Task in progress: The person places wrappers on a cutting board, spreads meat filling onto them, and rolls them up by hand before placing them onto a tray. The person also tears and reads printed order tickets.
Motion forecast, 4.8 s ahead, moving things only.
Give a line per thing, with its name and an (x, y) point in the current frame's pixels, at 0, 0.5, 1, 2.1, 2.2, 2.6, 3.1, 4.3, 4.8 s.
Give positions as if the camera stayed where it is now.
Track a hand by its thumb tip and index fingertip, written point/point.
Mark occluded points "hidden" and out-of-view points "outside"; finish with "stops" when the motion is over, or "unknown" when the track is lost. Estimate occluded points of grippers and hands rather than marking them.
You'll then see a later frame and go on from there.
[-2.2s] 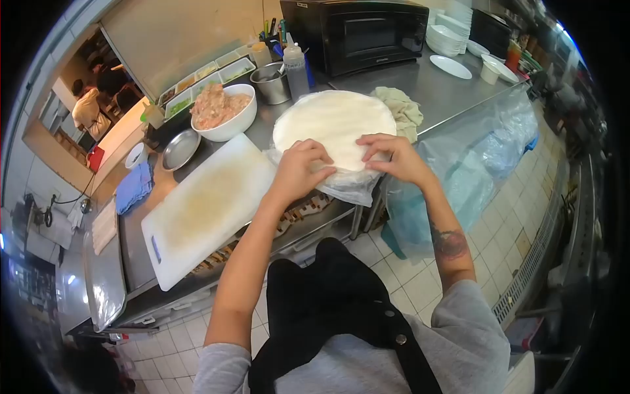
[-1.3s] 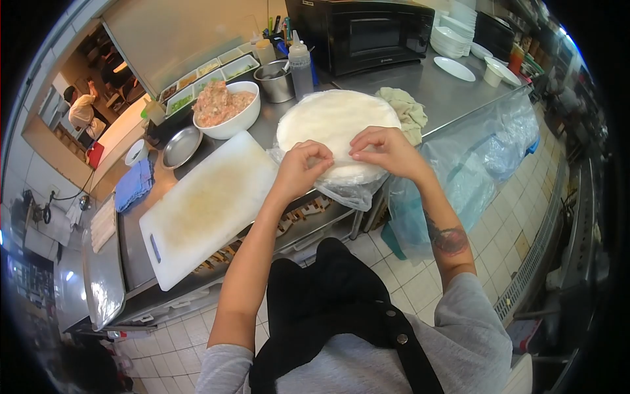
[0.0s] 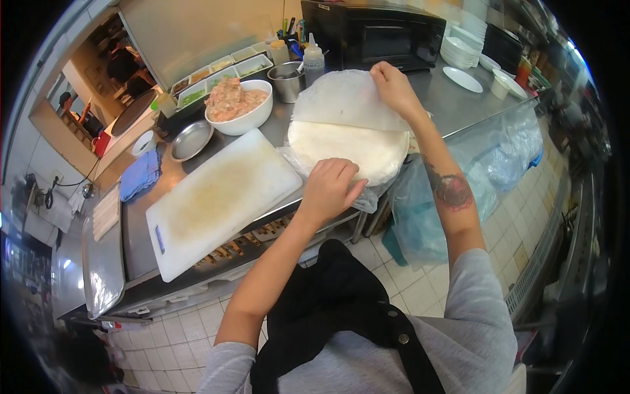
thin round white wrapper: (346, 106) (372, 59) (392, 112) (214, 209) stops
left hand: (359, 179)/(353, 173) (371, 145)/(355, 116) (329, 71)/(324, 60) (169, 239)/(176, 228) (172, 243)/(177, 234) (171, 250)/(173, 235) (172, 248)/(171, 231) (168, 244)/(167, 232) (179, 249)/(157, 224)
right hand: (372, 69)/(373, 72) (422, 10)/(419, 17) (340, 30)/(353, 31) (248, 248)/(232, 252) (254, 261)/(240, 262) (245, 264)/(234, 253) (194, 161)/(197, 156) (197, 163)/(203, 152) (186, 249)/(173, 233)

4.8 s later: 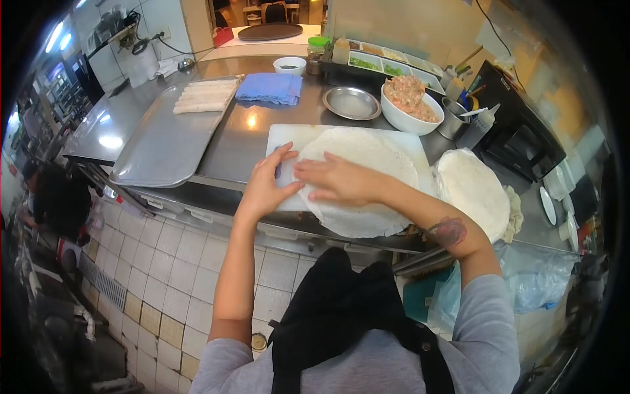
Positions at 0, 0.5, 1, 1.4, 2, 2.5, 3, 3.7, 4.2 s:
left hand: (299, 186)/(292, 147) (281, 174)/(289, 145) (275, 175)/(288, 147) stops
right hand: (313, 192)/(303, 167) (306, 224)/(301, 179) (408, 84)/(419, 75) (407, 91)/(414, 87) (423, 140)/(430, 122) (412, 126)/(421, 110) (409, 131)/(416, 118) (427, 137)/(415, 111) (427, 136)/(426, 119)

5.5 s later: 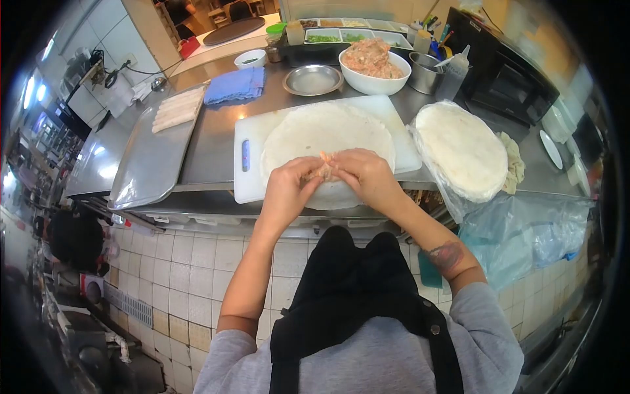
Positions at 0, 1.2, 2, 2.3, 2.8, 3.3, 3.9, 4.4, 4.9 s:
portion of pink meat filling: (327, 166) (327, 167) (326, 167) (331, 167) (332, 165) (318, 169) (317, 170) (311, 172) (321, 169)
left hand: (319, 180)/(321, 162) (294, 169)/(295, 152) (326, 182)/(321, 140) (324, 180)/(323, 161) (319, 177)/(316, 162) (307, 178)/(304, 162) (302, 179)/(302, 165) (296, 185)/(296, 170) (314, 187)/(305, 155)
right hand: (337, 173)/(334, 161) (364, 86)/(368, 77) (340, 177)/(337, 155) (333, 181)/(328, 154) (332, 176)/(327, 161) (326, 174)/(327, 161) (321, 182)/(315, 166) (319, 182)/(316, 166) (339, 181)/(333, 158)

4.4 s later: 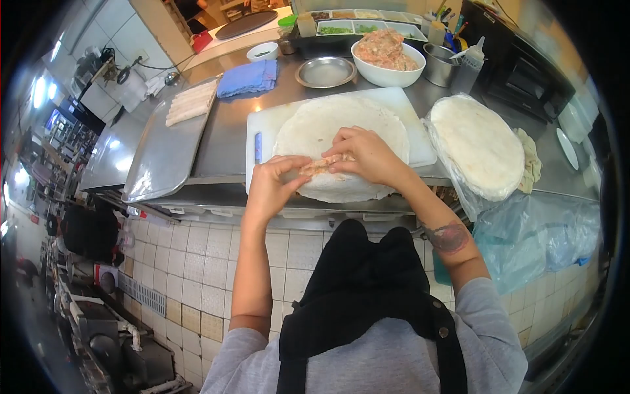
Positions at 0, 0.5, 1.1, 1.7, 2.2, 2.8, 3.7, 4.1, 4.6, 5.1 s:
portion of pink meat filling: (323, 165) (333, 162) (347, 157) (353, 157) (356, 156) (352, 157) (358, 155) (346, 162) (353, 158) (359, 158)
left hand: (307, 179)/(308, 163) (326, 180)/(316, 148) (346, 163)/(340, 149) (361, 165)/(358, 151) (367, 160)/(365, 145) (384, 156)/(379, 143) (361, 164)/(361, 150) (386, 157)/(384, 142) (373, 153)/(369, 146) (351, 158)/(351, 151)
right hand: (331, 176)/(329, 159) (352, 174)/(345, 151) (357, 153)/(357, 147) (367, 170)/(355, 147) (382, 163)/(375, 143) (390, 154)/(385, 141) (389, 161)/(379, 145) (395, 155)/(391, 141) (388, 156)/(387, 145) (377, 173)/(368, 141)

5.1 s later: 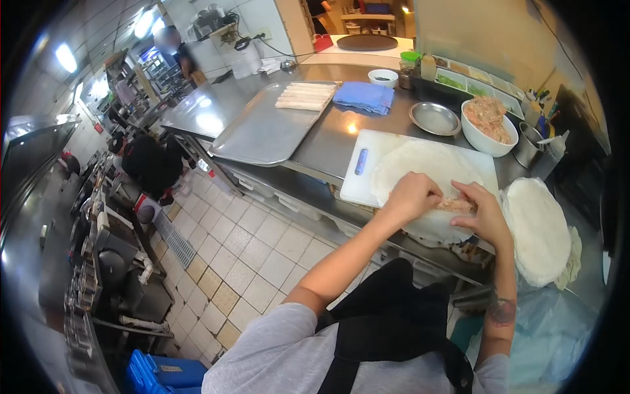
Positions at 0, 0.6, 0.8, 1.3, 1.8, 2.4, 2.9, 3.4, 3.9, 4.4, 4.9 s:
portion of pink meat filling: (443, 204) (411, 197) (426, 201) (434, 202) stops
left hand: (437, 202)/(439, 196) (394, 195)/(394, 189) (394, 204)/(396, 187) (391, 206)/(397, 191) (386, 197)/(386, 185) (387, 214)/(393, 191) (392, 224)/(391, 186) (401, 207)/(378, 173) (373, 184)/(345, 159) (344, 190)/(319, 171) (291, 167)/(271, 151)
right hand: (453, 222)/(455, 193) (418, 205)/(426, 200) (458, 212)/(461, 202) (464, 218)/(466, 195) (480, 211)/(478, 202) (478, 209)/(481, 204) (480, 208)/(475, 203) (466, 207)/(471, 202) (570, 240)/(571, 231) (579, 255)/(579, 258) (575, 221)/(584, 211)

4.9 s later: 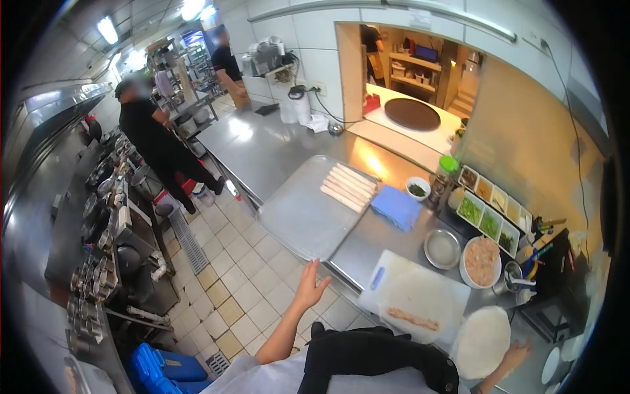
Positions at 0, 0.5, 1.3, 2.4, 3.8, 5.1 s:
white printed order ticket: (273, 43) (273, 43) (273, 43) (275, 38) (281, 23) (248, 229)
left hand: (329, 279)/(317, 259) (227, 275)/(215, 262) (187, 233)/(180, 227) (204, 154)/(204, 148) (214, 141)/(216, 133) (272, 160)/(282, 158)
right hand: (517, 343)/(529, 339) (453, 235)/(459, 229) (299, 103)/(302, 101) (277, 35)/(285, 33) (286, 16)/(291, 18) (228, 223)/(232, 228)

